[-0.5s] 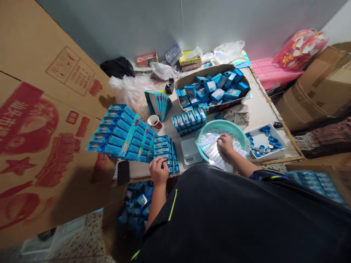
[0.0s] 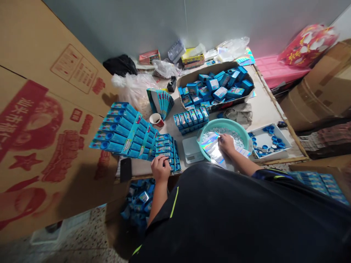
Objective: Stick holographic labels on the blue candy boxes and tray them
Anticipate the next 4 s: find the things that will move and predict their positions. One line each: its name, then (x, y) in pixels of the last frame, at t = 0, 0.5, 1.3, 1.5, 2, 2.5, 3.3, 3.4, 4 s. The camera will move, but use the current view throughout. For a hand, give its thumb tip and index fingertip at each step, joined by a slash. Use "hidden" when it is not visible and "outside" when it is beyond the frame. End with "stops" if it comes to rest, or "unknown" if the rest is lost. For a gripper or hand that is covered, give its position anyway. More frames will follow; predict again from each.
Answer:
small holographic label: hidden hidden hidden hidden (179, 150) (166, 152) (162, 140) (160, 139) (165, 136)
left hand: (164, 159)/(168, 158) (165, 160)/(169, 158) (164, 159)/(167, 157) (167, 157)/(169, 155) (182, 152)/(181, 151) (159, 149)/(163, 151) (154, 137)/(154, 139) (155, 136)/(155, 138) (158, 134)/(157, 135)
right hand: (219, 139)/(218, 137) (218, 139)/(218, 140) (220, 151)/(223, 146) (219, 149)/(220, 143) (187, 163)/(179, 151) (166, 156)/(167, 140) (161, 141)/(163, 139) (159, 140)/(162, 139) (164, 137)/(167, 132)

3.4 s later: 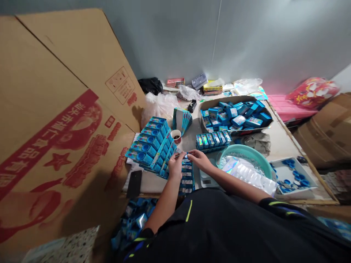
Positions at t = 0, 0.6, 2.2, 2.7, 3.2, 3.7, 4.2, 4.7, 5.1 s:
row of blue candy boxes: (186, 174) (186, 174) (188, 173) (206, 151) (219, 127) stops
holographic backing sheet: (248, 175) (248, 175) (248, 175) (248, 175) (248, 175) (248, 175) (246, 174) (255, 173) (265, 175)
small holographic label: (184, 155) (187, 151) (186, 154) (195, 134) (211, 116) stops
left hand: (185, 151)/(182, 153) (185, 149)/(182, 150) (187, 180)/(183, 178) (204, 162)/(198, 156) (214, 135)/(213, 139) (180, 189)/(179, 187) (195, 177)/(193, 175) (235, 164)/(242, 160) (238, 162)/(244, 159)
right hand: (187, 155)/(188, 155) (191, 153)/(193, 149) (191, 158)/(184, 166) unknown

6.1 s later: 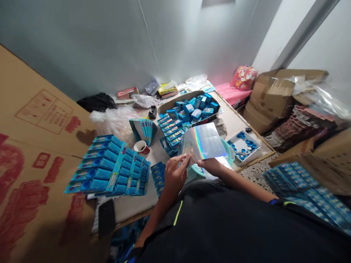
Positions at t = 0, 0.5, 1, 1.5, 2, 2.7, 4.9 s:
holographic backing sheet: (204, 142) (165, 151) (161, 149) (165, 159) (175, 121) (182, 127) (182, 127)
holographic label sheet: (220, 165) (220, 165) (220, 165) (220, 165) (220, 165) (220, 165) (223, 150)
left hand: (184, 163)/(190, 154) (157, 161)/(150, 149) (163, 164)/(160, 163) (154, 164)/(155, 165) (166, 169)/(164, 168) (178, 179)/(178, 175) (203, 145)/(202, 147)
right hand: (191, 162)/(189, 161) (184, 154)/(185, 154) (178, 137)/(177, 136) (174, 142)/(175, 145) (186, 110)/(190, 109) (213, 157)/(216, 155) (221, 140)/(221, 143)

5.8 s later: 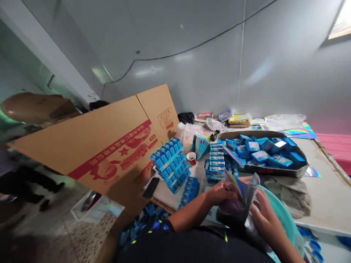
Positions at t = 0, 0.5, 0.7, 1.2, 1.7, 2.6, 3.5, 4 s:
holographic label sheet: (239, 199) (211, 184) (189, 193) (163, 182) (168, 172) (182, 197) (166, 246) outside
left hand: (240, 198)/(251, 186) (209, 167)/(207, 166) unknown
right hand: (248, 200)/(246, 193) (229, 197)/(228, 185) (203, 195)/(204, 178) (183, 187)/(185, 183) (184, 176)/(189, 179) (180, 179)/(190, 187) (157, 222)/(163, 222) (185, 236)/(190, 235)

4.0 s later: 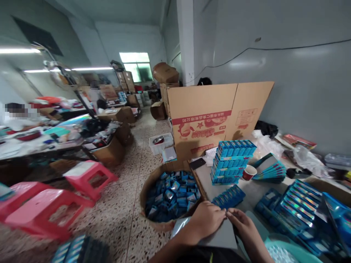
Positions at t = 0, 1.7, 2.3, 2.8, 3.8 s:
holographic label sheet: (215, 235) (219, 219) outside outside outside
small holographic label: hidden (184, 260) (213, 212) (226, 189) (223, 200)
left hand: (225, 218)/(224, 217) (183, 243)/(176, 238) (229, 192)/(227, 185) (224, 185)/(221, 181) (225, 197)/(222, 195)
right hand: (227, 213)/(227, 216) (250, 221)/(250, 222) outside (226, 197)/(234, 193) (225, 205)/(226, 209)

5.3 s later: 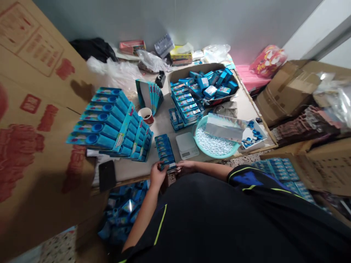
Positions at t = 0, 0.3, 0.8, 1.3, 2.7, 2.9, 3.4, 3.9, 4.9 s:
holographic label sheet: (225, 128) (224, 126) (228, 126) (231, 113) (233, 137) (231, 144) (215, 130) (226, 132) (218, 129)
small holographic label: hidden hidden hidden hidden hidden hidden (221, 146) (170, 151) (169, 161)
left hand: (168, 166)/(163, 163) (169, 158)/(168, 157) (212, 144)/(207, 142) (248, 123)/(247, 121) (240, 131)/(242, 123) (238, 137)/(237, 127) (216, 150)/(215, 150) (169, 151)/(163, 153) (164, 156)/(158, 151)
right hand: (173, 165)/(180, 167) (214, 134)/(213, 134) (251, 124)/(250, 124) (248, 135)/(245, 135) (249, 128)/(241, 130) (248, 126)/(240, 131) (237, 127)/(235, 131) (207, 135)/(204, 128) (171, 149)/(171, 148)

